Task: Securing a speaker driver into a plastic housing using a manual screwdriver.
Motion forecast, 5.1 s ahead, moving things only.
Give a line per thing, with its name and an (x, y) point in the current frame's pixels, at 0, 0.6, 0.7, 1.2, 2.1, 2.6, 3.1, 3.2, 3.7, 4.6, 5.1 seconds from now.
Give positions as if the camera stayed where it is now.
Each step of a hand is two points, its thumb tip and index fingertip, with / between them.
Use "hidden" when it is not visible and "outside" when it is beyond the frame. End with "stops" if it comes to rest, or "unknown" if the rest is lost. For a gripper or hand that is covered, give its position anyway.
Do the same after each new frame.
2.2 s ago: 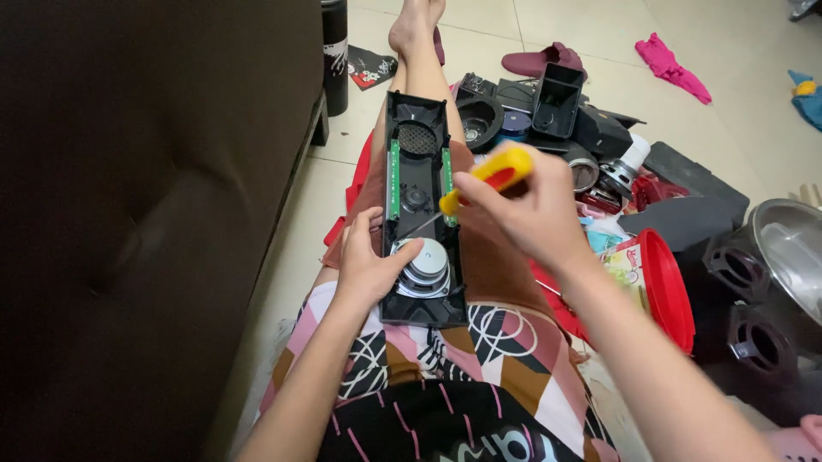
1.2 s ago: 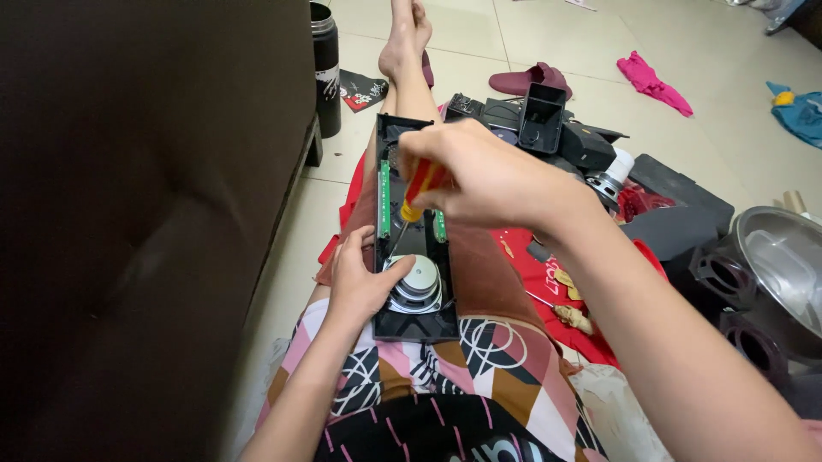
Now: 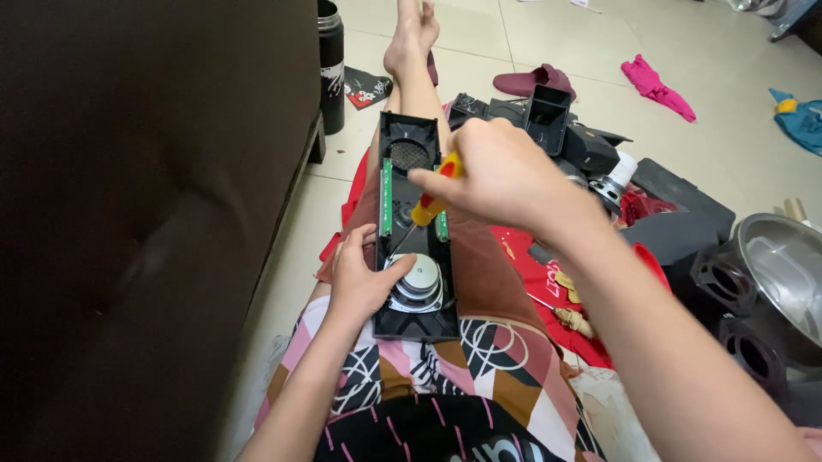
yellow and red screwdriver: (429, 204) (426, 203) (425, 201) (426, 207) (423, 208) (420, 206) (421, 207) (422, 207) (421, 202) (451, 209) (502, 197)
left hand: (415, 262)/(376, 230) (416, 262)/(376, 230) (415, 262)/(376, 230) (416, 262)/(377, 230) (415, 263)/(376, 231) (416, 262)/(376, 230) (415, 264)/(375, 228) (415, 261)/(376, 226) (416, 259)/(377, 223) (414, 256)/(375, 222) (401, 249)/(378, 232)
right hand: (418, 191)/(450, 188) (432, 202)/(427, 179) (421, 199)/(430, 183) (423, 202)/(427, 187) (419, 214)/(424, 187) (415, 192)/(433, 177) (426, 205)/(442, 174) (421, 203)/(449, 180) (417, 194)/(430, 180) (444, 196)/(467, 200) (537, 165)/(547, 197)

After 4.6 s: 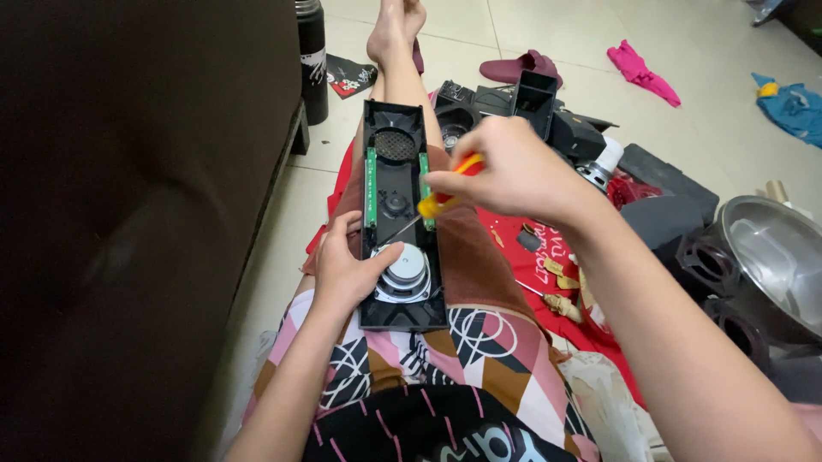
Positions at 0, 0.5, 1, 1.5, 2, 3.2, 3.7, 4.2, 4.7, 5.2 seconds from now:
yellow and red screwdriver: (437, 200) (488, 188) (493, 202) (482, 219) (479, 217) (461, 203) (462, 200) (420, 203) (393, 204) (387, 204)
black plastic housing with speaker driver: (399, 216) (403, 216) (389, 181) (400, 183) stops
left hand: (401, 250)/(362, 217) (388, 243)/(365, 227) (382, 201)/(356, 193) (375, 209)/(363, 202) (386, 266)/(371, 248) (377, 267)/(370, 252) stops
right hand: (429, 188)/(453, 191) (523, 154)/(534, 186) (539, 188)/(535, 219) (511, 194)/(521, 222) (495, 174)/(508, 199) (473, 165)/(489, 176) (471, 161)/(487, 167) (403, 190)/(426, 189) (382, 210)/(385, 183) (389, 207)/(406, 173)

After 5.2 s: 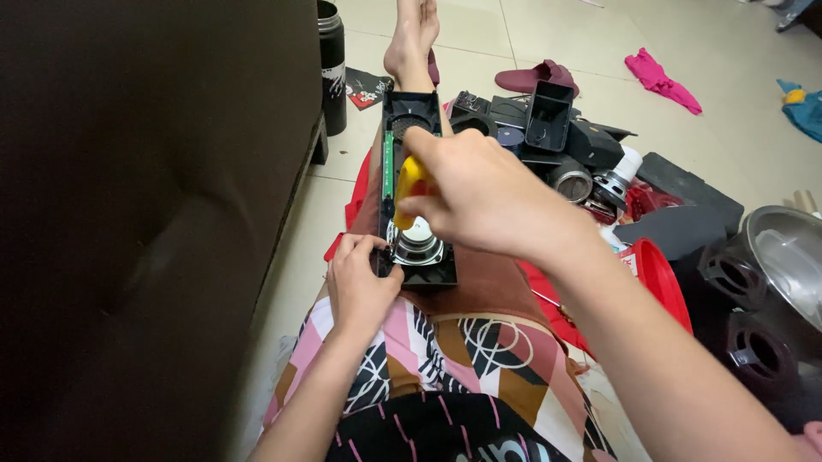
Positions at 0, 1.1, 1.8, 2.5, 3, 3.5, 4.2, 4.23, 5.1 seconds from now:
yellow and red screwdriver: (407, 205) (415, 208) (428, 211) (418, 211) (417, 214) (418, 213) (413, 217) (413, 216) (423, 214)
right hand: (410, 208)/(427, 176) (422, 200)/(424, 176) (430, 205)/(449, 171) (430, 210)/(443, 172) (426, 210)/(448, 179) (446, 216)/(432, 188) (424, 210)/(431, 195) (420, 207)/(429, 190) (417, 203)/(443, 187)

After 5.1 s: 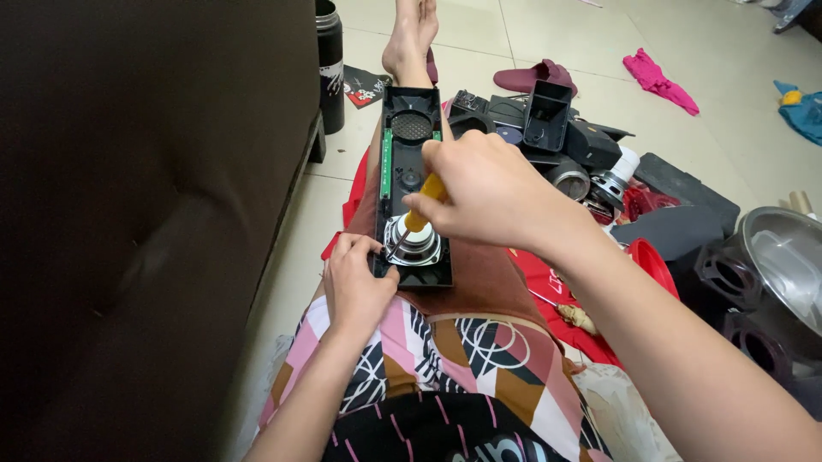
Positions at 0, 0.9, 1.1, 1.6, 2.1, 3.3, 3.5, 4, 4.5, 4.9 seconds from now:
yellow and red screwdriver: (421, 212) (424, 214) (414, 218) (416, 220) (417, 218) (420, 214) (416, 215) (466, 209) (508, 214) (495, 217)
left hand: (389, 273)/(379, 257) (392, 273)/(379, 260) (391, 276)/(378, 262) (391, 279)/(379, 264) (392, 276)/(380, 262) (394, 275)/(381, 261) (393, 276)/(380, 261) (395, 272)/(382, 258) (397, 259)/(390, 257) (397, 256)/(390, 250)
right hand: (416, 200)/(442, 185) (447, 226)/(432, 199) (438, 227)/(418, 212) (414, 225)/(421, 205) (426, 235)/(419, 209) (431, 226)/(415, 210) (421, 225)/(409, 206) (466, 193)/(483, 196) (543, 216)/(521, 232) (533, 219)/(520, 235)

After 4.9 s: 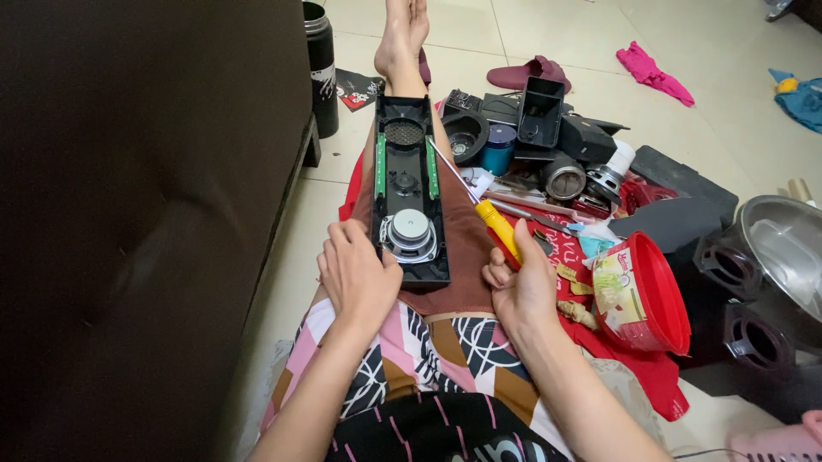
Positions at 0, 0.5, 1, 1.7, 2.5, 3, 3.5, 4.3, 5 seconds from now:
yellow and red screwdriver: (488, 213) (480, 215) (495, 193) (498, 216) (468, 217) stops
left hand: (392, 255)/(384, 250) (393, 252)/(380, 236) (413, 264)/(367, 223) (427, 263)/(368, 229) stops
right hand: (526, 214)/(514, 231) (520, 214)/(513, 225) (541, 203)/(534, 201) (515, 168)/(525, 195) (454, 182)/(479, 200) (450, 196)/(468, 195) (473, 234)/(462, 200) (468, 215)/(491, 187) (471, 225)/(491, 192)

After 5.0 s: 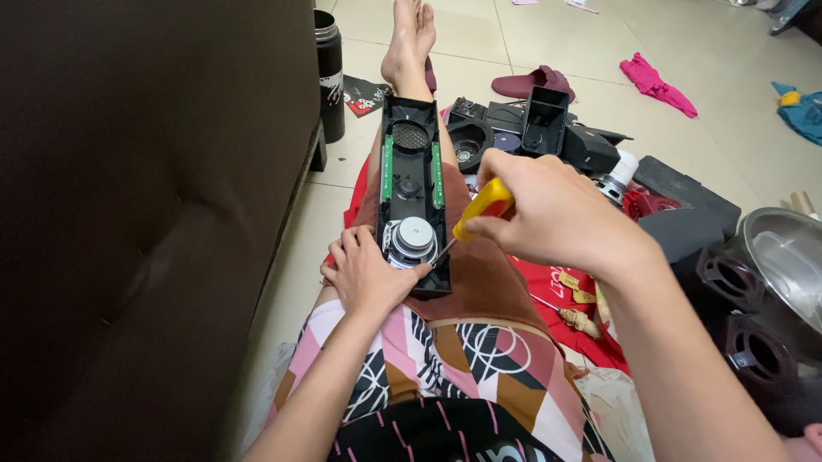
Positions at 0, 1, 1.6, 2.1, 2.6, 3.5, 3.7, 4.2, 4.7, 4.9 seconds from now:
right hand: (476, 230)/(495, 198) (472, 219)/(501, 194) (476, 215)/(495, 198) (483, 220)/(482, 190) (486, 224)/(482, 188) (466, 217)/(483, 190) (478, 228)/(482, 192) (466, 217)/(495, 202) (469, 229)/(467, 186) (467, 219)/(475, 180)

